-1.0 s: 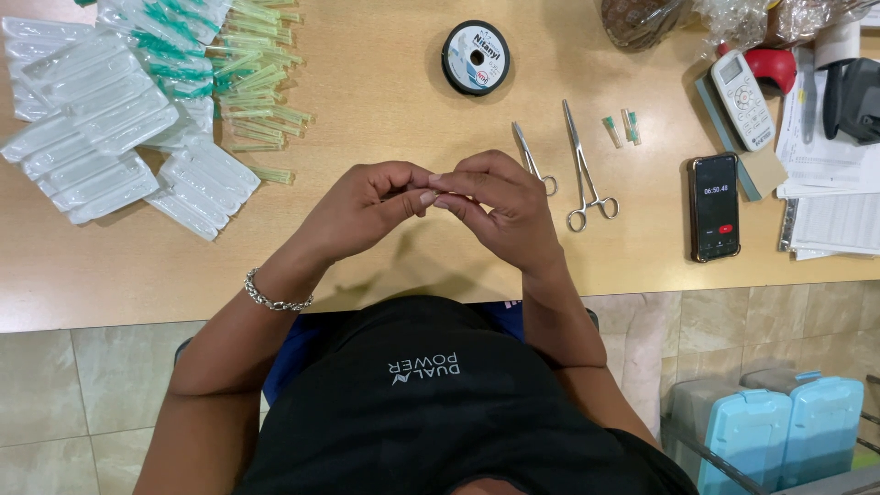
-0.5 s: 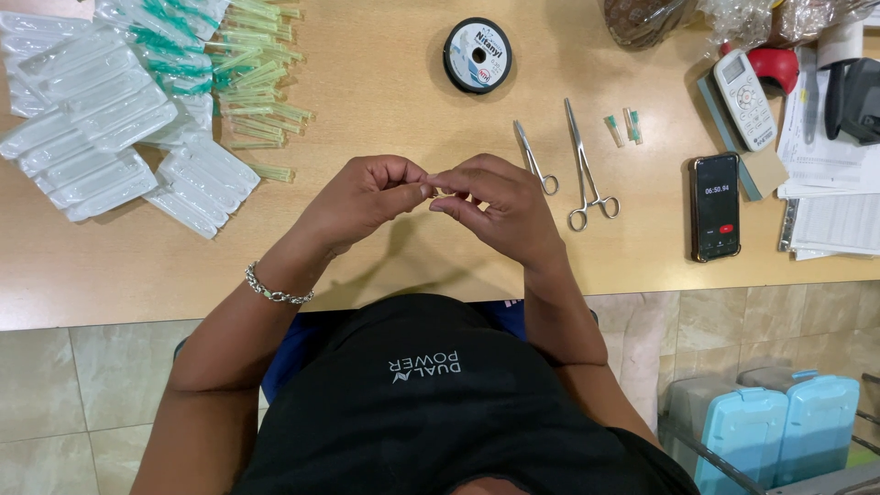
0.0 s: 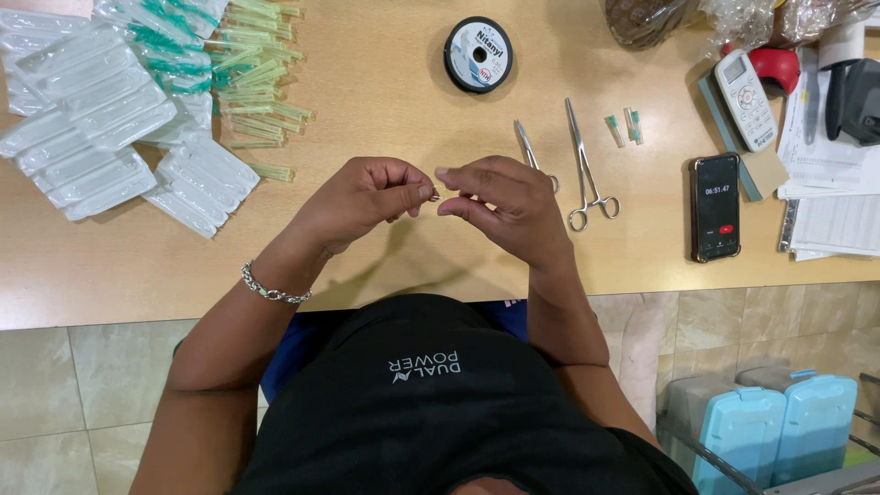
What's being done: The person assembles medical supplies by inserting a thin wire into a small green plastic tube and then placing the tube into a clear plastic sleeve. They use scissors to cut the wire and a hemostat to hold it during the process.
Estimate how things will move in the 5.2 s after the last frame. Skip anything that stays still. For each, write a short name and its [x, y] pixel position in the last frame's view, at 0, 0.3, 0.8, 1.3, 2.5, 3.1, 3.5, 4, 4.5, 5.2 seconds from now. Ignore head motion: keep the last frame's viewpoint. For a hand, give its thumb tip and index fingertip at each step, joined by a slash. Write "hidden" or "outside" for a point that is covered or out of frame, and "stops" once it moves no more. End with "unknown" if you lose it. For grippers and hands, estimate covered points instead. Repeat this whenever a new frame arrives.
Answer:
thin pale yellow plastic tube: [433, 195] [433, 194] [436, 195] hidden [433, 187] [396, 180] [349, 175] outside hidden hidden
needle with green hub: hidden hidden hidden hidden hidden hidden hidden [400, 169] [400, 169] [418, 159]
clear plastic needle cap: hidden hidden hidden hidden hidden hidden hidden [389, 166] [389, 166] [408, 158]
left hand: [430, 194]/[430, 199] [432, 194]/[431, 198] [434, 193]/[434, 198] [433, 193]/[435, 197] [435, 192]/[445, 168] [397, 186]/[398, 141] [350, 187]/[347, 136] [240, 138]/[246, 135] [239, 133]/[245, 139] [394, 169]/[399, 158]
right hand: [439, 201]/[440, 181] [437, 201]/[437, 186] [440, 196]/[442, 174] [432, 197]/[436, 187] [439, 182]/[441, 179] [399, 178]/[401, 172] [344, 177]/[341, 170] outside [358, 36]/[356, 33] [418, 164]/[414, 158]

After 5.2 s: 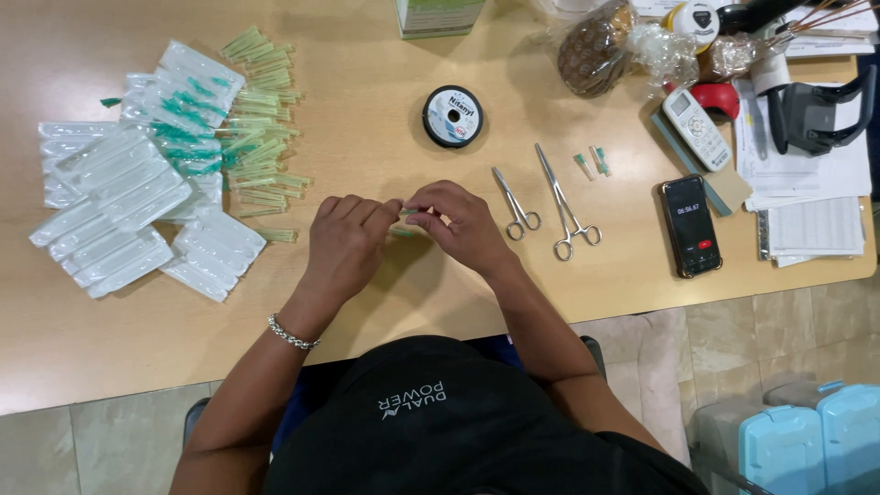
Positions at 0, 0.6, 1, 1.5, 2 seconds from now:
needle with green hub: [408, 210] [452, 209] [435, 206] stops
clear plastic needle cap: [400, 210] [395, 200] [392, 195] [387, 177] hidden
left hand: [388, 222]/[392, 211] [375, 225]/[389, 219] [377, 195]/[380, 179] [380, 197]/[368, 173] [408, 187]/[395, 147]
right hand: [409, 215]/[405, 210] [470, 205]/[466, 206] [454, 208]/[449, 203] [437, 147]/[453, 77] [431, 174]/[469, 88]

